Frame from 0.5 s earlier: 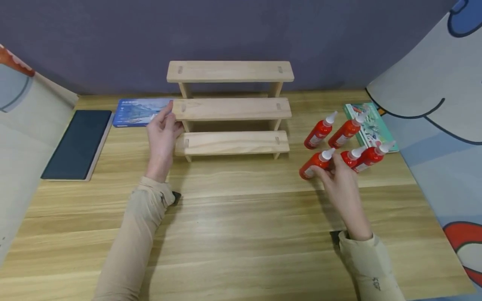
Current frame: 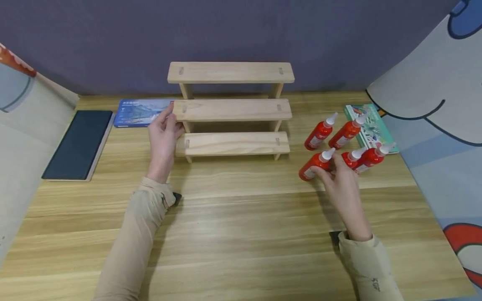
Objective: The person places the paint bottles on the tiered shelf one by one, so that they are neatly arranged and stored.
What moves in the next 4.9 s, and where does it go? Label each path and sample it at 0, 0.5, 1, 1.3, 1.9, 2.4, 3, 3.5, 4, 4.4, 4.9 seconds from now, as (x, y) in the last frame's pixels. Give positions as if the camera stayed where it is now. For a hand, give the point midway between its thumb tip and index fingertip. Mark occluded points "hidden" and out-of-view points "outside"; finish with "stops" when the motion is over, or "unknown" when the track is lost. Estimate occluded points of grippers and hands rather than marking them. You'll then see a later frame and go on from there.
red paint bottle with white nozzle: (315, 166) (314, 147) (307, 125) (302, 106) (289, 95) stops
right hand: (320, 163) (319, 143) (312, 117) (305, 96) (294, 81) (290, 79) (289, 80) (307, 83) (334, 101) (349, 114) (358, 134)

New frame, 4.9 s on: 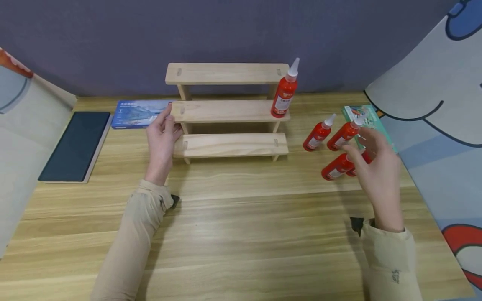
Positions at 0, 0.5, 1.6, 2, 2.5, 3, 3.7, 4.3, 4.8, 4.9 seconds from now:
red paint bottle with white nozzle: (337, 167) (337, 167) (339, 166) (339, 166) (339, 166) (337, 164) (330, 151) (316, 141) (306, 136) (304, 135)
right hand: (357, 135) (355, 150) (348, 165) (348, 164) (349, 164) (345, 161) (338, 147) (324, 137) (312, 131) (310, 129)

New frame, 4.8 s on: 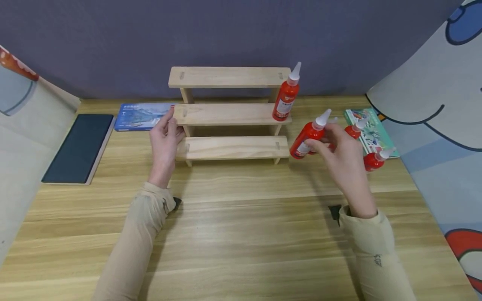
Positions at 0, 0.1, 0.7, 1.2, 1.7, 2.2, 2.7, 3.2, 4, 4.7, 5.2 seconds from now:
red paint bottle with white nozzle: (307, 139) (305, 138) (287, 124) (272, 112) (259, 102) (247, 99) (241, 100) stops
right hand: (314, 134) (312, 132) (293, 117) (276, 103) (261, 93) (247, 90) (240, 91) (238, 91) (257, 96) (287, 111) (305, 114)

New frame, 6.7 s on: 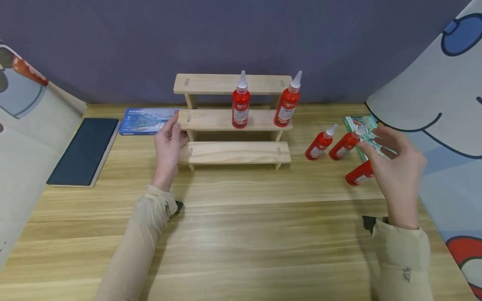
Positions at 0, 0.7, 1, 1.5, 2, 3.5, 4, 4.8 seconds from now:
red paint bottle with white nozzle: (361, 173) (361, 173) (361, 173) (361, 173) (365, 172) (363, 170) (353, 162) (334, 151)
right hand: (372, 133) (390, 134) (408, 136) (405, 146) (385, 158) (376, 162) (368, 151) (345, 142)

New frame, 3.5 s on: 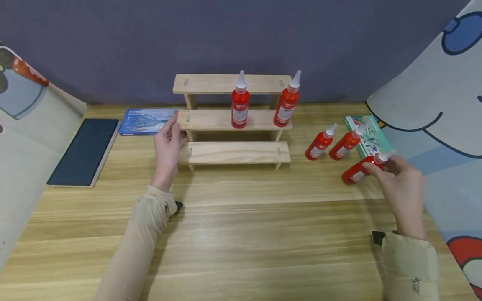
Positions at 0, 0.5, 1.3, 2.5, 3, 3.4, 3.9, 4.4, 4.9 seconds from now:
red paint bottle with white nozzle: (361, 170) (352, 162) (334, 151) (297, 143) (271, 141) (258, 140) (242, 139) (227, 131) (212, 123)
right hand: (376, 162) (368, 151) (344, 142) (302, 129) (275, 126) (259, 125) (239, 123) (223, 119) (205, 109)

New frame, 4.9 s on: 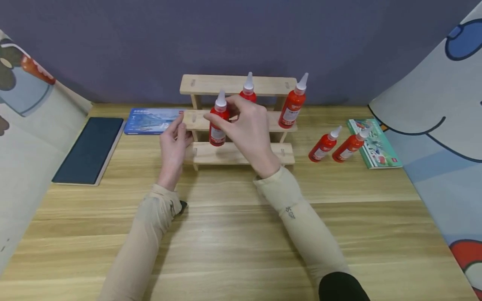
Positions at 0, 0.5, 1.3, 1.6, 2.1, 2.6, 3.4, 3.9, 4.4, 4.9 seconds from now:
red paint bottle with white nozzle: (218, 124) (208, 114) (195, 103) stops
right hand: (213, 110) (200, 100) (186, 88) (186, 89) (190, 86) (209, 89) (259, 104) (286, 108) (319, 109) (336, 116)

